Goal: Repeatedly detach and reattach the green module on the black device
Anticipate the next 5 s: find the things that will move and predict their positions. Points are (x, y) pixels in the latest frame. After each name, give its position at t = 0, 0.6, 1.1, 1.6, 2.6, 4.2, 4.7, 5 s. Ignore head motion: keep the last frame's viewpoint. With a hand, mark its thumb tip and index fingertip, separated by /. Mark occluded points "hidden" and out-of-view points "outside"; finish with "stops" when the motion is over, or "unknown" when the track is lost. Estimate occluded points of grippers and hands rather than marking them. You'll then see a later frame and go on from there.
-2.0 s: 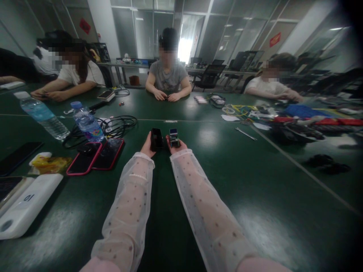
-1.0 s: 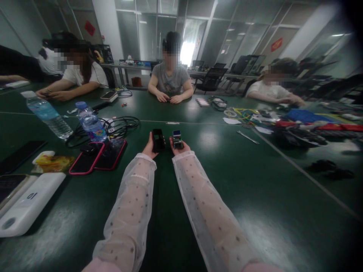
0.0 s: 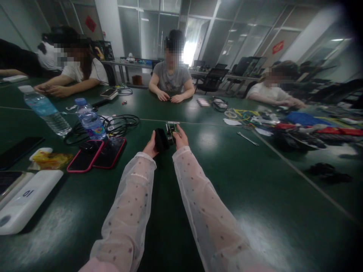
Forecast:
black device casing: (161, 140) (157, 141) (156, 140) (167, 140) (156, 134) (159, 139) (161, 141) (156, 142)
green circuit board module: (171, 133) (160, 138) (159, 138) (164, 139) (174, 140) (167, 135) (167, 138) (156, 134)
left hand: (155, 131)/(163, 134) (154, 131)/(164, 135) (153, 131)/(160, 133) (170, 136)/(166, 135) (153, 127)/(158, 131) (155, 131)/(164, 135) (159, 132)/(166, 137) (152, 134)/(162, 134)
right hand: (174, 133)/(176, 125) (163, 136)/(165, 129) (185, 138)/(179, 136) (180, 138)/(172, 135) (179, 138)/(172, 135) (172, 133)/(173, 125) (166, 135)/(167, 128) (175, 131)/(173, 127)

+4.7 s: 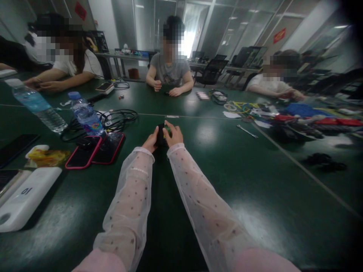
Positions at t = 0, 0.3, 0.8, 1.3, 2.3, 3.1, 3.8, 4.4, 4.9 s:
black device casing: (160, 135) (155, 136) (152, 132) (159, 131) (172, 127) (157, 133) stops
green circuit board module: (167, 132) (155, 129) (152, 128) hidden hidden (175, 136) (174, 136) (177, 132) (166, 132)
left hand: (158, 126)/(165, 131) (151, 128)/(161, 128) (145, 126)/(157, 125) unknown
right hand: (166, 130)/(167, 122) (174, 125)/(172, 120) (174, 125)/(172, 121) (180, 132)/(175, 130) (177, 134)/(171, 131) (177, 133)/(171, 130) (178, 133)/(172, 130) (182, 130)/(179, 129) (170, 126)/(172, 123)

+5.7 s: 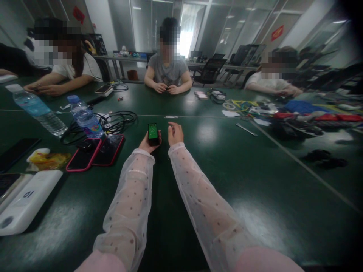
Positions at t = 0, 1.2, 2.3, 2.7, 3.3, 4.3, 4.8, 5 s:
black device casing: (153, 135) (156, 136) (175, 135) (173, 130) (159, 134) stops
green circuit board module: (153, 131) (158, 133) hidden hidden (176, 135) (169, 133) (165, 131) (167, 130)
left hand: (151, 130)/(160, 129) (154, 129)/(160, 131) (179, 135)/(171, 131) (178, 133)/(171, 129) (151, 125)/(161, 130) (152, 127)/(164, 131) (156, 126)/(167, 130) unknown
right hand: (169, 126)/(168, 123) (186, 132)/(179, 130) (177, 131)/(171, 132) (178, 133)/(173, 132) (179, 133)/(173, 129) unknown

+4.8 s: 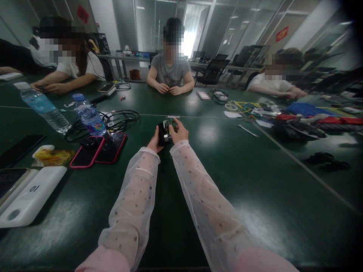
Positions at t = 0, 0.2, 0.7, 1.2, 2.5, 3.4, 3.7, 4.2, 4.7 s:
black device casing: (161, 134) (160, 135) (159, 135) (159, 135) (178, 131) (159, 133) (160, 133) stops
green circuit board module: (168, 131) (169, 129) (158, 131) (159, 131) hidden (180, 134) stops
right hand: (170, 126)/(173, 119) (170, 128)/(172, 120) (177, 124)/(174, 123) (189, 132)/(184, 131) (181, 132)/(174, 129) (183, 133)/(177, 129) stops

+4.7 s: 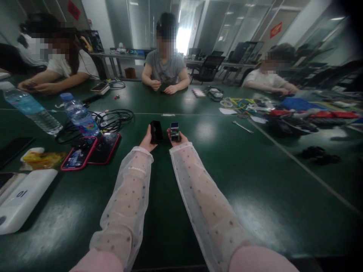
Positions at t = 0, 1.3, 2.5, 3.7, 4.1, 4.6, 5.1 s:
black device casing: (157, 132) (158, 132) (153, 133) (155, 134) (156, 134) (164, 133) (172, 131)
green circuit board module: (175, 132) (171, 127) (152, 129) (157, 131) (158, 131) hidden hidden
left hand: (150, 124)/(159, 129) (151, 125)/(161, 129) (148, 125)/(158, 126) (150, 125)/(159, 128) (151, 124)/(160, 128) (165, 130)/(164, 132) (179, 133)/(170, 128)
right hand: (178, 131)/(173, 127) (177, 123)/(177, 118) (163, 123)/(163, 121) (182, 130)/(179, 128) (180, 131)/(177, 129) (174, 129)/(171, 129) (176, 125)/(169, 128)

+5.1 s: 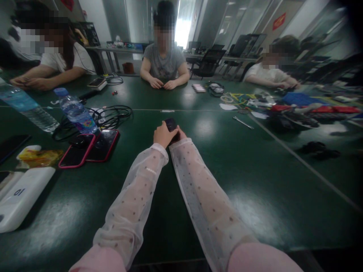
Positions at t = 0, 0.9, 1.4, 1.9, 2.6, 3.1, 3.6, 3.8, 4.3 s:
black device casing: (171, 127) (160, 127) (155, 128) stops

